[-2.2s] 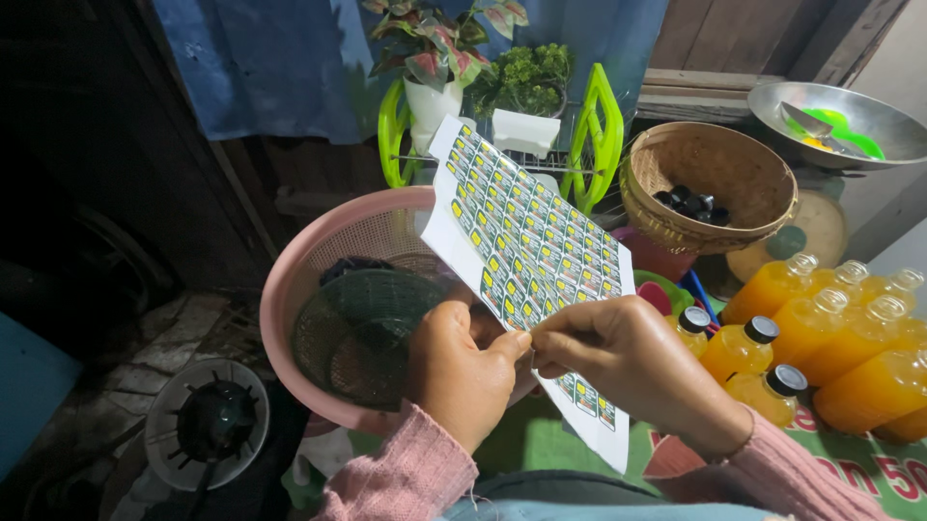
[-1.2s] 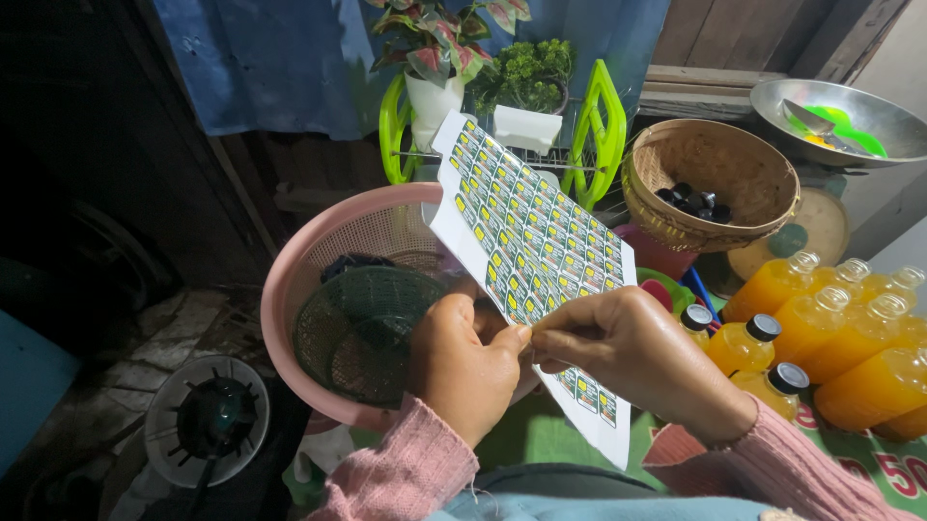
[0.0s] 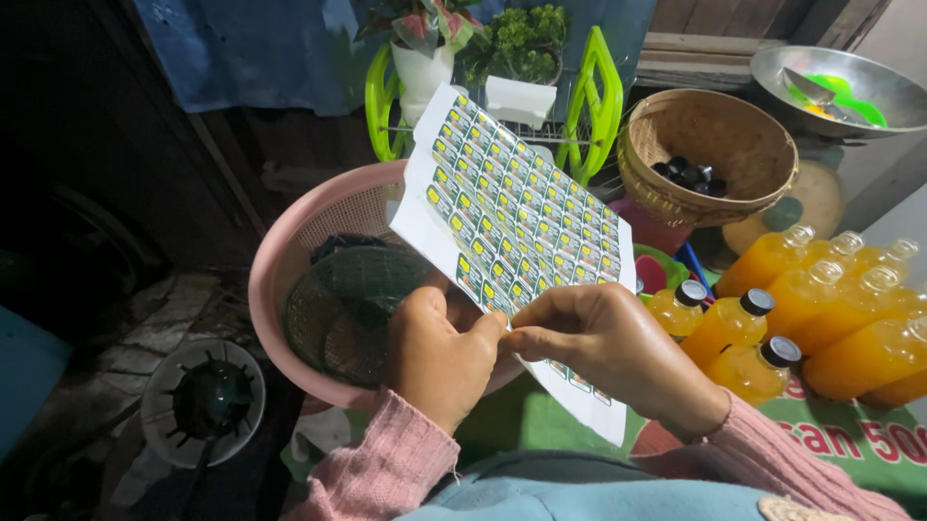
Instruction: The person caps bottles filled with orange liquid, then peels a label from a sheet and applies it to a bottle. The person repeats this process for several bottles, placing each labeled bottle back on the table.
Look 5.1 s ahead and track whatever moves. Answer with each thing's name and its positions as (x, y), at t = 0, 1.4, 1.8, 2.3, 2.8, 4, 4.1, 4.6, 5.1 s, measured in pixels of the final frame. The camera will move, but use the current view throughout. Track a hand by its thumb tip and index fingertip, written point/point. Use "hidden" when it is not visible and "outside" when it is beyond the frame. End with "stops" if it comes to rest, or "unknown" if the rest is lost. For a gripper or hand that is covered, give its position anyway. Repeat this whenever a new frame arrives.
sheet of sticker labels: (521, 232) (519, 234) (520, 235) (518, 237) (513, 241) (504, 258) (503, 261) (483, 289) (483, 289)
small green and yellow label: hidden hidden hidden (499, 330) (496, 334) (491, 327) (490, 326) (503, 302) (558, 268)
left hand: (498, 313)/(479, 308) (486, 325)/(477, 315) (485, 324)/(481, 313) (490, 322)/(478, 316) (473, 323)/(467, 302) (422, 334)/(400, 314) (413, 333)/(375, 316) (408, 316)/(360, 278) (546, 285)/(536, 266)
right hand: (519, 342)/(516, 340) (503, 342)/(498, 343) (509, 340)/(502, 341) (515, 336)/(510, 344) (515, 326)/(505, 344) (524, 320)/(510, 336) (523, 318)/(512, 334) (539, 298)/(527, 310) (594, 276)/(578, 278)

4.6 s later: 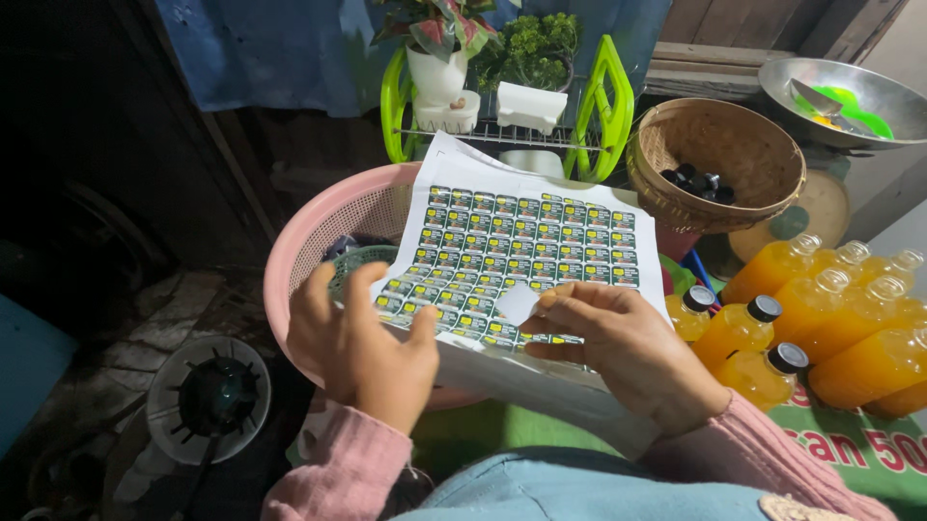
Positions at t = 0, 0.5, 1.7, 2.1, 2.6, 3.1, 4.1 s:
small green and yellow label: (517, 302) (575, 270) (647, 249) (725, 276) (844, 312) outside outside
black-capped bottle of orange drink: (756, 379) (756, 379) (756, 379) (756, 379) (756, 379) (756, 379) (745, 409)
left hand: (424, 315)/(379, 276) (565, 286)/(555, 268) (586, 247)/(629, 266) (676, 274)/(713, 283) (795, 311)/(807, 322) (849, 363)/(829, 346) (754, 387)/(759, 365)
right hand: (554, 299)/(541, 311) (610, 278)/(594, 281) (697, 269)/(666, 266) (776, 294)/(743, 293) (904, 324)/(866, 322) outside outside

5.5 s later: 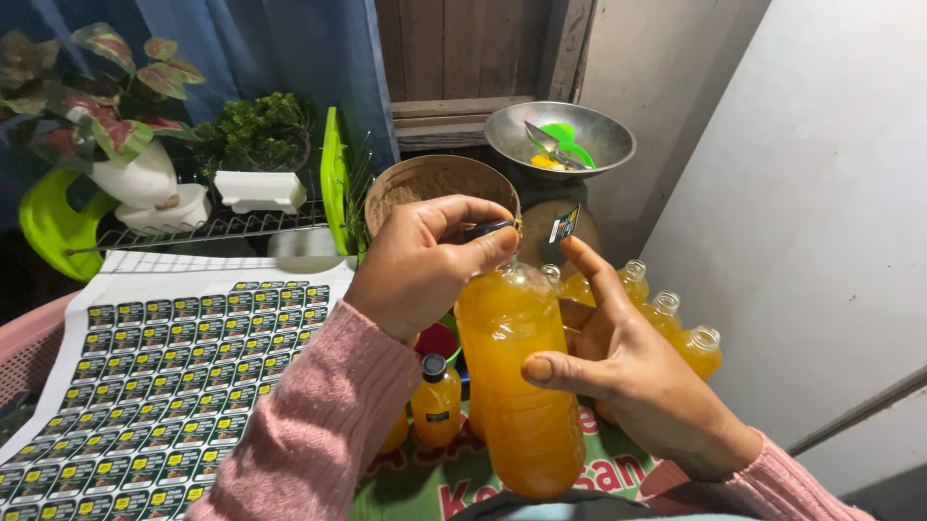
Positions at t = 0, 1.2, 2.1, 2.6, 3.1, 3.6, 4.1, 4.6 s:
small green and yellow label: (563, 226) (617, 217) (519, 361) (520, 366) (506, 366) (500, 361) (492, 359) (490, 362)
black-capped bottle of orange drink: (521, 369) (499, 398) (490, 406) (491, 409) (489, 411) stops
left hand: (513, 238)/(518, 224) (507, 362)/(504, 288) (473, 335)/(485, 297) (480, 401)/(484, 298) (481, 411)/(481, 302) (479, 406)/(476, 301) (474, 412)/(476, 303) (475, 425)/(478, 302)
right hand: (534, 364)/(556, 245) (609, 290)/(620, 242) (555, 350)/(545, 371) (560, 356)/(547, 372) (547, 357)/(536, 375) (536, 352)/(517, 366) stops

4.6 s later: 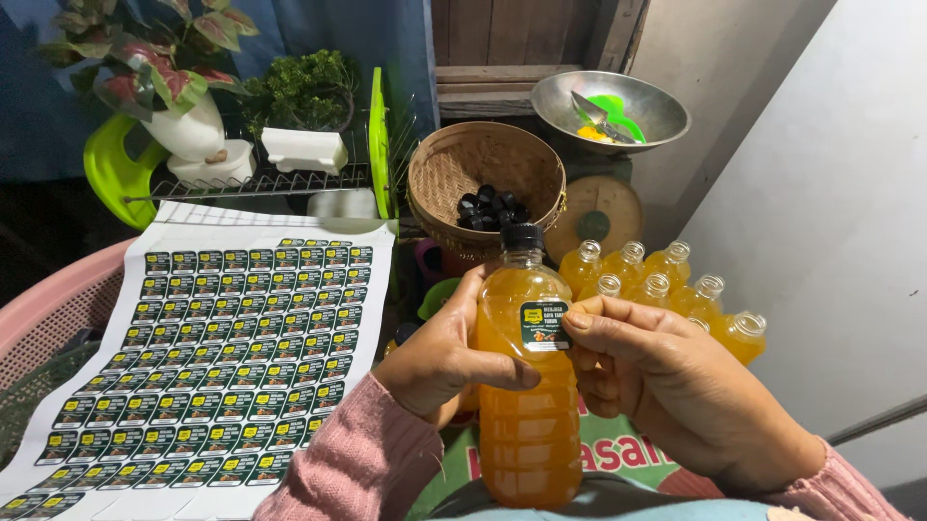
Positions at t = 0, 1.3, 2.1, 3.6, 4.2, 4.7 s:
left hand: (530, 385)/(529, 267) (538, 358)/(528, 262) (531, 328)/(528, 265) (529, 313)/(525, 266) (528, 312)/(528, 265) (510, 276)/(531, 265)
right hand: (587, 318)/(576, 336) (585, 321)/(574, 340) (580, 320)/(570, 338) (579, 319)/(568, 335) (582, 321)/(569, 336) (604, 282)/(582, 282)

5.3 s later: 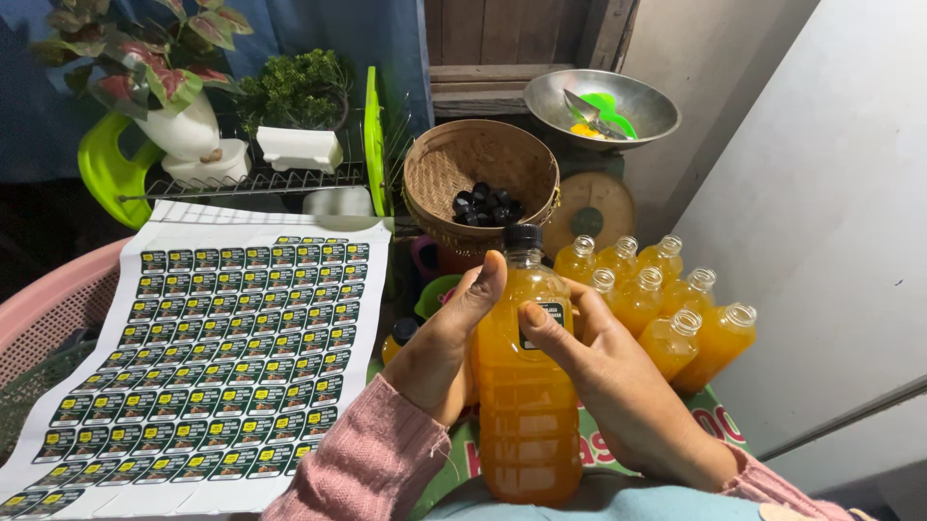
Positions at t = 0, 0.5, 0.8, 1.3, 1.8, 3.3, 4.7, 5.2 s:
left hand: (487, 257)/(538, 268) (488, 273)/(523, 268) (507, 282)/(516, 272) (525, 317)/(520, 269) (528, 375)/(524, 271) (526, 360)/(527, 262) (463, 248)/(535, 265) (466, 251)/(534, 266)
right hand: (529, 307)/(534, 288) (554, 310)/(528, 294) (568, 307)/(533, 287) (559, 304)/(524, 285) (549, 349)/(528, 286) (541, 313)/(525, 281) (579, 283)/(509, 299) (581, 285)/(512, 308)

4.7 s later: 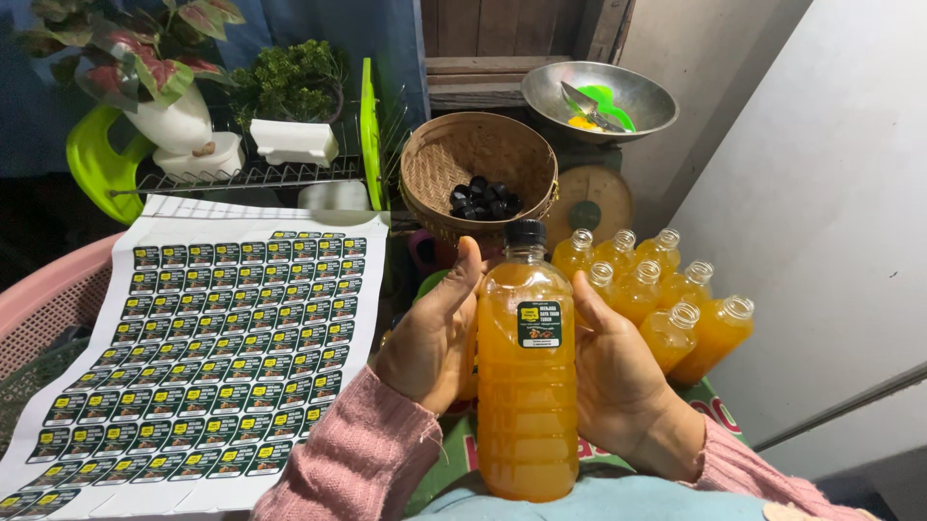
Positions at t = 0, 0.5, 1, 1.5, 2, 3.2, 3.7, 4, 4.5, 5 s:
small green and yellow label: (539, 324) (536, 326) (531, 319) (532, 327) (558, 311) (673, 307) (652, 343) (633, 367) (562, 414) (456, 432)
black-capped bottle of orange drink: (527, 366) (525, 366) (520, 362) (522, 367) (549, 354) (662, 298) (645, 327) (626, 349) (551, 397) (453, 422)
left hand: (464, 241)/(535, 259) (466, 244)/(534, 260) (463, 239)/(543, 269) (521, 297)/(525, 266) (518, 259)/(548, 246) (633, 222)/(658, 215) (569, 300)/(587, 326) (547, 354)/(548, 327) (498, 376)/(485, 355) (425, 382)/(424, 357)
right hand: (579, 277)/(508, 294) (581, 280)/(512, 302) (610, 270)/(542, 300) (553, 301)/(541, 275) (615, 242)/(559, 258) (650, 218)/(643, 207) (638, 289)/(647, 270) (622, 322)/(630, 298) (545, 376)/(546, 348) (445, 401)/(453, 371)

